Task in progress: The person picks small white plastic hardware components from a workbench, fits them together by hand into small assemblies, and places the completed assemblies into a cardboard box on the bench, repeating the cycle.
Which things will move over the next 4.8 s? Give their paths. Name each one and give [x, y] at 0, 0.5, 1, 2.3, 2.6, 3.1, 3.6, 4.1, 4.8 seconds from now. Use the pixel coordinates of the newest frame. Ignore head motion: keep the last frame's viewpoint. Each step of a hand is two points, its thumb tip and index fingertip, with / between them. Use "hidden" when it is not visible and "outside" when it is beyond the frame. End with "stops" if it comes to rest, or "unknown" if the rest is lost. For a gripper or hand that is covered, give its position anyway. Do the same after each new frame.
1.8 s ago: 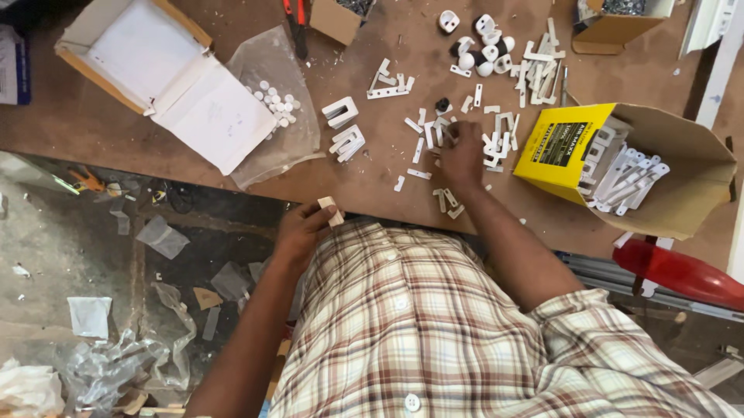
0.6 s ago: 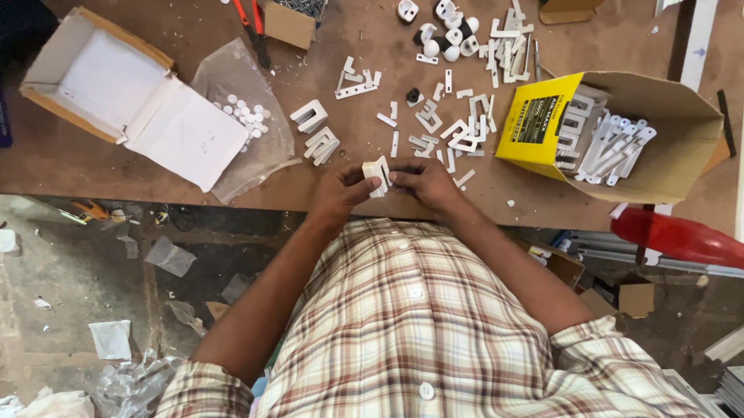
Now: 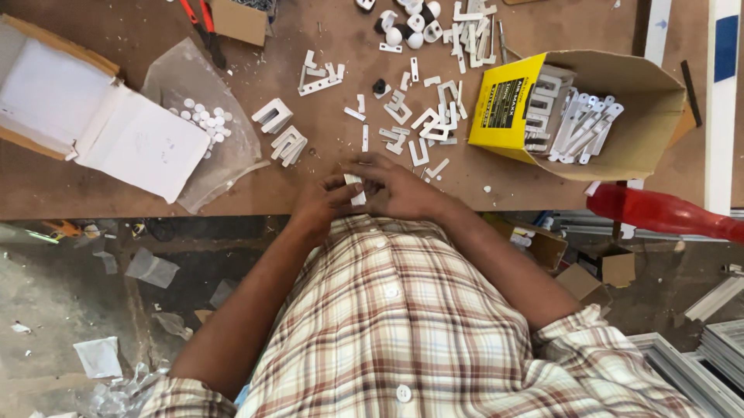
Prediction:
stack of cream U-shaped plastic plates: [355, 190] [362, 166] [355, 131] [372, 129] [374, 128] [377, 129] [377, 131] [309, 200] [268, 223]
off-white U-shaped plastic plate: hidden [437, 103] [421, 89] [388, 124] [389, 122] [389, 121] [394, 122] hidden hidden
left hand: [358, 187]/[360, 181] [368, 164]/[366, 162] [363, 137]/[358, 128] [383, 122]/[384, 113] [385, 122]/[386, 113] [388, 122]/[388, 116] [389, 124]/[389, 116] [315, 195]/[318, 184] [269, 219]/[275, 210]
right hand: [360, 210]/[344, 169] [407, 149]/[401, 109] [408, 98]/[421, 89] [386, 130]/[384, 126] [386, 125]/[387, 120] [384, 127]/[387, 124] [391, 128]/[391, 124] [398, 151]/[402, 135] [295, 138]/[311, 139]

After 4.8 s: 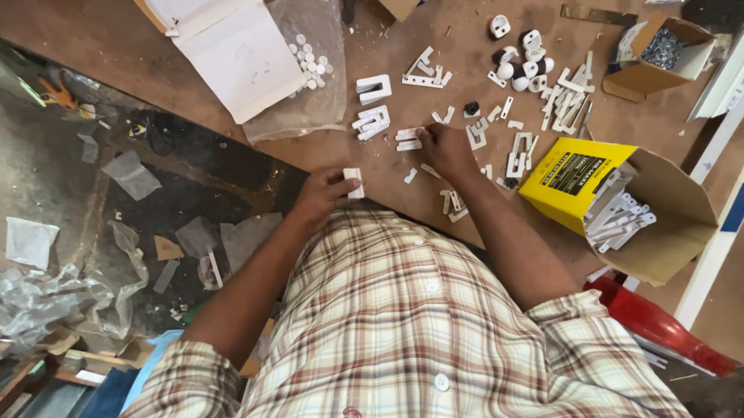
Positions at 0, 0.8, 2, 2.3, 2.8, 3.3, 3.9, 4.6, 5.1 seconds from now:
stack of cream U-shaped plastic plates: [353, 182] [314, 203] [383, 193] [413, 190] [435, 172] [431, 182] [369, 189] [410, 167] [425, 154]
white U-shaped plastic plate: [408, 139] [392, 138] [393, 196] [421, 192] hidden hidden hidden hidden hidden
white U-shaped plastic plate: hidden hidden [471, 179] [471, 179] [493, 171] [438, 142] [401, 107] stops
white U-shaped plastic plate: [516, 165] [516, 165] [516, 165] [516, 165] [516, 165] [516, 165] [516, 165] [502, 148] [493, 165]
left hand: [358, 180]/[361, 174] [317, 199]/[321, 191] [380, 188]/[387, 186] [412, 189]/[417, 183] [441, 177]/[441, 170] [439, 187]/[440, 181] [374, 191]/[375, 185] [416, 171]/[417, 167] [430, 161]/[431, 152]
right hand: [415, 124]/[421, 131] [393, 147]/[395, 125] [384, 219]/[384, 169] [413, 215]/[419, 167] [501, 173]/[519, 172] [466, 152]/[471, 140] [426, 125]/[427, 107] [537, 144]/[552, 122] [524, 152]/[523, 148]

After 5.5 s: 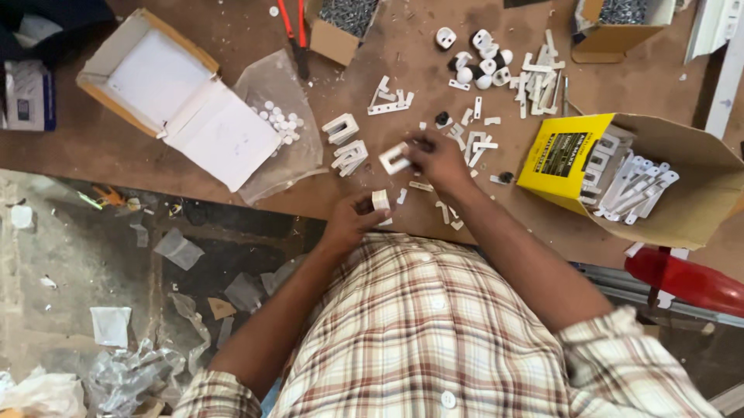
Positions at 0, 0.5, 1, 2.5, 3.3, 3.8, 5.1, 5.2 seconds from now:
stack of cream U-shaped plastic plates: [381, 206] [338, 234] [358, 225] [414, 227] [436, 217] [506, 210] [537, 225] [537, 223]
white U-shaped plastic plate: [395, 159] [348, 150] stops
white U-shaped plastic plate: hidden hidden hidden [427, 233] [456, 232] [638, 220] hidden hidden
left hand: [392, 209]/[394, 194] [345, 239]/[346, 225] [365, 229]/[366, 217] [417, 228]/[422, 219] [443, 223]/[450, 219] [511, 207]/[513, 208] [539, 224]/[540, 217] [541, 221]/[542, 214]
right hand: [400, 143]/[402, 134] [352, 140]/[363, 131] [483, 158]/[483, 133] [436, 227]/[432, 219] [465, 229]/[463, 216] [639, 235]/[655, 210] [655, 153]/[654, 142] [657, 154]/[657, 144]

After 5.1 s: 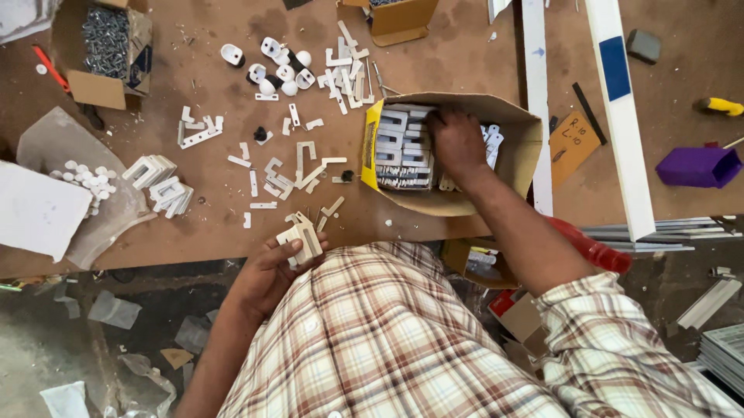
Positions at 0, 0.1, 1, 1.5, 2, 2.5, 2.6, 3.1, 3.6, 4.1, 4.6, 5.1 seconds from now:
stack of cream U-shaped plastic plates: [301, 243] [298, 241] [355, 239] [370, 235] [371, 234] [357, 224] [346, 224] [317, 237] [305, 241] [308, 241] [324, 223] [349, 231]
small bunch of white U-shaped plates: hidden hidden hidden hidden hidden [394, 214] [424, 164] hidden hidden hidden hidden hidden
left hand: [297, 242]/[310, 232] [296, 240]/[309, 228] [352, 219]/[371, 233] [369, 204]/[382, 229] [365, 204]/[385, 220] [354, 202]/[378, 220] [343, 205]/[372, 217] [309, 219]/[341, 223] [296, 224]/[330, 225] [300, 225]/[333, 226] [315, 210]/[344, 206] [345, 218]/[369, 218]
right hand: [432, 131]/[428, 120] [432, 133]/[428, 122] [378, 258]/[358, 224] [384, 250]/[381, 217] [388, 250]/[379, 214] [403, 227]/[401, 193] [431, 183]/[433, 153] [414, 136]/[409, 108] [401, 132]/[399, 109] [399, 128]/[397, 107] [433, 166]/[433, 160] [410, 132]/[407, 123]

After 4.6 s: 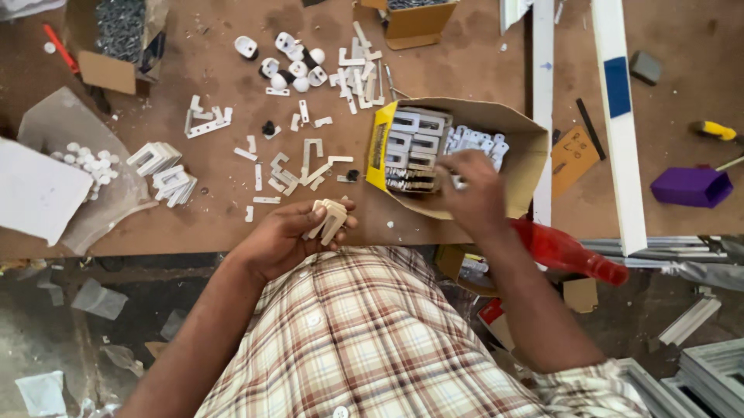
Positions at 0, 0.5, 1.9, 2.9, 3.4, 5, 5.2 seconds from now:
stack of cream U-shaped plastic plates: [328, 221] [352, 230] [338, 228] [325, 229] [320, 228] hidden hidden
left hand: [320, 207]/[348, 206] [349, 217]/[372, 219] [334, 215]/[359, 217] [321, 214]/[347, 219] [312, 216]/[339, 217] [243, 187]/[253, 185] [254, 215]/[264, 212]
right hand: [438, 172]/[438, 166] [416, 137]/[414, 129] [415, 137]/[422, 130] [400, 136]/[404, 131] [456, 133]/[461, 135] [265, 190]/[264, 179] [290, 233]/[282, 215]

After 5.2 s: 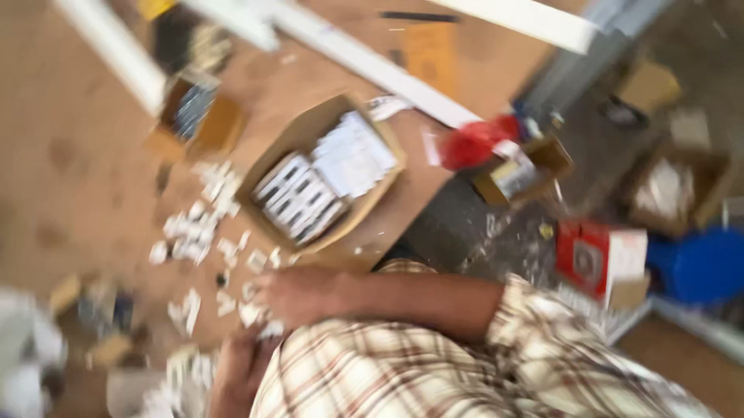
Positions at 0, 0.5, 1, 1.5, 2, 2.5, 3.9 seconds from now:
stack of cream U-shaped plastic plates: hidden [256, 323] [267, 329] [279, 332] [281, 335] [268, 331] [277, 323]
cream U-shaped plastic plate: hidden hidden hidden hidden hidden [294, 215] [272, 337]
left hand: [263, 324]/[272, 314] [267, 308]/[272, 300] [262, 318]/[273, 309] [272, 322]/[284, 312] [272, 326]/[285, 314] [263, 334]/[271, 311] [268, 322]/[282, 304]
right hand: [275, 319]/[259, 313] [281, 317]/[273, 308] [305, 189]/[298, 183] [312, 180]/[311, 174] [310, 180]/[307, 176] [282, 203]/[276, 197] [283, 330]/[254, 335]

